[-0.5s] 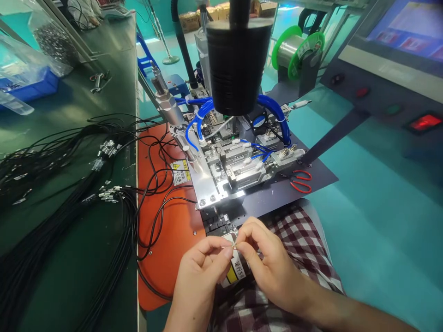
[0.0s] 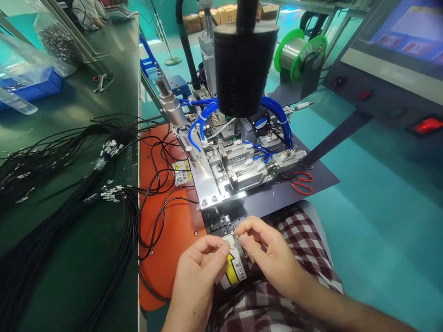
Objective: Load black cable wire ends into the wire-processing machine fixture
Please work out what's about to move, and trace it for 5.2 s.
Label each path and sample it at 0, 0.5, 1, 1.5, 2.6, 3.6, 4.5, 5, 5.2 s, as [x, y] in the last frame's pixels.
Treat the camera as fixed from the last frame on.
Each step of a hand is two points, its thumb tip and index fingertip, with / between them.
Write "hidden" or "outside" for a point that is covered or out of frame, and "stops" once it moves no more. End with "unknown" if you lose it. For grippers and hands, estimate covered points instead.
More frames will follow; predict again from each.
black cable with stripped wire ends: [231, 244] [234, 247] [229, 242] [231, 244] [232, 231] [228, 219] stops
left hand: [232, 242]/[229, 253] [238, 250]/[234, 253] [232, 241]/[229, 250] [234, 241]/[230, 253] [226, 236]/[234, 235] [215, 231]/[227, 220] stops
right hand: [237, 237]/[235, 241] [239, 239]/[241, 254] [232, 240]/[232, 244] [235, 236]/[235, 244] [231, 222]/[238, 234] [230, 213]/[233, 222] stops

